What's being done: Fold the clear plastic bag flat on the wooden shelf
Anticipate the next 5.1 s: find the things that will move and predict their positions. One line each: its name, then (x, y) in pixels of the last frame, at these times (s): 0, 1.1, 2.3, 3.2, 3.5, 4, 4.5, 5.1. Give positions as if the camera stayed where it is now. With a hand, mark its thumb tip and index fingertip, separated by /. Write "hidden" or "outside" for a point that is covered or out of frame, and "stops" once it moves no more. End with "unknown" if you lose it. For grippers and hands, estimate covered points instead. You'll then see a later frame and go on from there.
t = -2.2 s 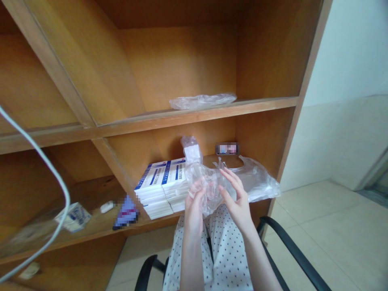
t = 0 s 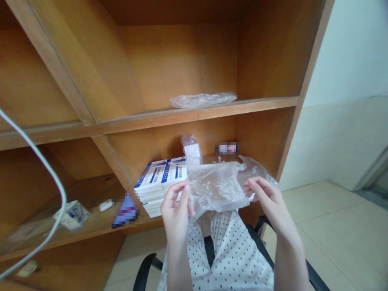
clear plastic bag: (216, 188) (234, 194) (233, 200) (243, 218) (232, 207) (235, 207) (242, 212) (238, 177)
right hand: (250, 184)/(246, 185) (277, 183)/(276, 192) (250, 192)/(250, 202) (263, 190)/(258, 193) unknown

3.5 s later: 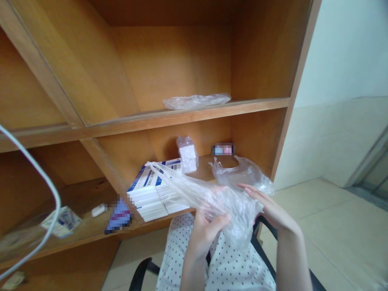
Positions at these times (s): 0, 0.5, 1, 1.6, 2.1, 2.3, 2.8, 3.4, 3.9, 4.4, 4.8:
clear plastic bag: (226, 209) (230, 208) (237, 213) (233, 178) (239, 184) (240, 185) (239, 186) stops
left hand: (230, 215)/(224, 193) (236, 226)/(233, 211) (235, 221)/(233, 194) (225, 187)/(216, 176) (229, 169)/(225, 164) (230, 174)/(224, 165) (241, 186)/(239, 175) (240, 202)/(234, 176) (238, 201)/(234, 175) (234, 184)/(227, 171) (224, 173)/(216, 166)

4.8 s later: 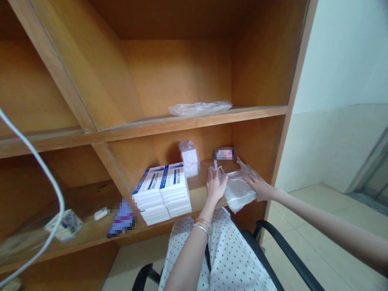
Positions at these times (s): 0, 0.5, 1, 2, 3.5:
clear plastic bag: (239, 190) (237, 190) (246, 185) stops
plastic-wrapped white and blue box pack: (189, 157) (189, 157) (188, 157) (208, 163) (206, 191)
left hand: (226, 177)/(218, 170) (195, 179)/(193, 173) (191, 177)/(187, 172) (191, 177)/(188, 172) (201, 199)/(204, 194)
right hand: (257, 200)/(245, 177) (217, 184)/(210, 166) (174, 152)/(188, 139) (214, 166)/(221, 165) (217, 196)/(219, 203)

